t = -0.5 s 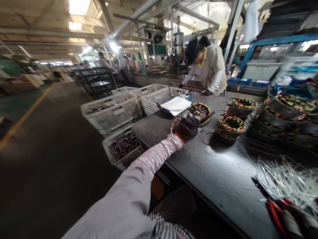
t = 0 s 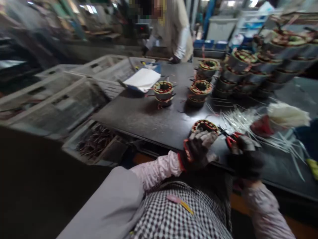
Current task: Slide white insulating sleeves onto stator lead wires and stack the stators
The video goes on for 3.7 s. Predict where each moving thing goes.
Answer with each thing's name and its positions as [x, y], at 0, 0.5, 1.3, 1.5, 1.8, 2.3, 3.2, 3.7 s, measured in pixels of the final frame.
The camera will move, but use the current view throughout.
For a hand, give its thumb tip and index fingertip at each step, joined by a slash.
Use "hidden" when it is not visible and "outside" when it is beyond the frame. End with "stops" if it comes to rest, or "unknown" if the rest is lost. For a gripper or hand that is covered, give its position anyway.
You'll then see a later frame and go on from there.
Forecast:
red-handled scissors: [231, 139] [238, 142] stops
white insulating sleeve: hidden hidden hidden [219, 152] [212, 150] [207, 135] [210, 142] hidden
left hand: [211, 159]/[218, 144] [199, 133]/[201, 138] [204, 144]/[205, 142] [204, 140]/[206, 139] [203, 138]/[203, 135] [203, 138]/[202, 130] [208, 141]/[210, 142] [207, 144]/[208, 142]
right hand: [232, 144]/[232, 138] [242, 131]/[239, 131] [301, 159]/[301, 163] [230, 175]/[232, 168] [219, 166]/[216, 161] [210, 150]/[208, 150] [210, 142]/[208, 146] [216, 147]/[210, 151]

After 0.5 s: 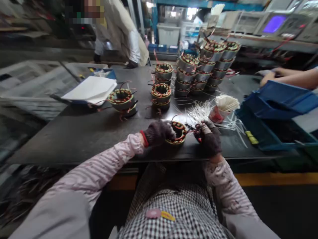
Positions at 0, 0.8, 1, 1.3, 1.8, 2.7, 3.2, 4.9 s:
white insulating sleeve: hidden hidden [190, 149] [184, 150] [177, 135] [181, 142] hidden hidden
left hand: [170, 135]/[174, 140] [178, 145]/[178, 142] [177, 141]/[178, 139] [175, 139]/[175, 136] [175, 139]/[173, 132] [180, 142]/[182, 142] [180, 144]/[180, 141] [162, 139]/[171, 144]
right hand: [203, 124]/[202, 124] [242, 136]/[242, 139] [202, 167]/[202, 161] [193, 163]/[189, 160] [183, 150]/[181, 149] [181, 142]/[181, 147] [185, 146]/[183, 151] [176, 145]/[173, 145]

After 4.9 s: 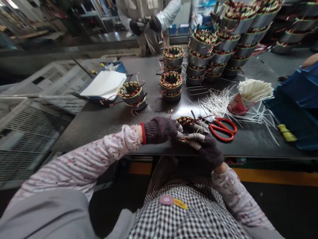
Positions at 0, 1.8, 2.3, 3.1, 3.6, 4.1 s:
left hand: [173, 132]/[182, 137] [187, 134]/[187, 130] [189, 135]/[192, 135] [189, 135]/[193, 134] [192, 137]/[195, 135] [180, 139]/[189, 139]

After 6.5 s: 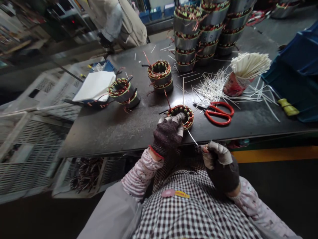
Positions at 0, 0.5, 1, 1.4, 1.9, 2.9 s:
white insulating sleeve: hidden hidden [189, 131] [185, 123] [188, 128] [188, 129]
left hand: [181, 125]/[183, 116] [179, 125]/[182, 116] [179, 125]/[182, 116] [180, 125]/[184, 118] [185, 128]/[187, 126] [186, 129]/[187, 125]

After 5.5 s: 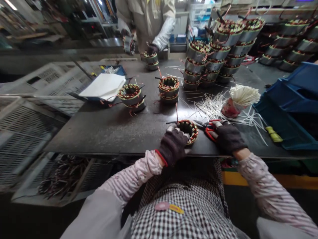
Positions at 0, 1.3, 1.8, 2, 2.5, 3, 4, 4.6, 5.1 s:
copper-wound stator: [186, 132] [168, 73] stops
copper-wound stator: [130, 94] hidden hidden [173, 126] [177, 127] [176, 126] [180, 130] stops
white insulating sleeve: hidden hidden hidden hidden hidden hidden hidden [190, 148] [186, 139]
right hand: [209, 131]/[212, 126] [209, 128]/[207, 125] [211, 127]/[211, 124] [211, 128]/[211, 121] [200, 120]/[201, 120] [248, 104]/[251, 104] [253, 100]/[254, 101] [198, 157]/[194, 153] [187, 141]/[186, 141]

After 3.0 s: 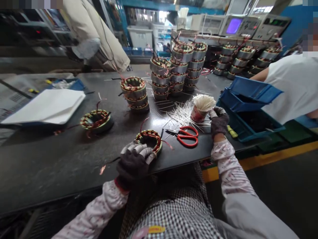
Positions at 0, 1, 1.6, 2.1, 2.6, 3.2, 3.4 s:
copper-wound stator: [149, 143] [152, 147] [154, 146] [152, 146] [152, 146] [153, 148] [158, 147]
white insulating sleeve: hidden hidden [164, 165] [161, 155] [162, 157] [164, 147] [165, 143]
left hand: [153, 154]/[153, 153] [156, 154]/[157, 153] [156, 153]/[156, 148] [158, 154]/[160, 154] [160, 154]/[161, 152] [164, 160]/[165, 153] [149, 165]/[149, 152]
right hand: [210, 110]/[213, 110] [212, 106]/[213, 108] [173, 173]/[168, 169] [161, 157]/[160, 157] [160, 156]/[159, 158] [163, 136]/[164, 138] [165, 156]/[172, 143]

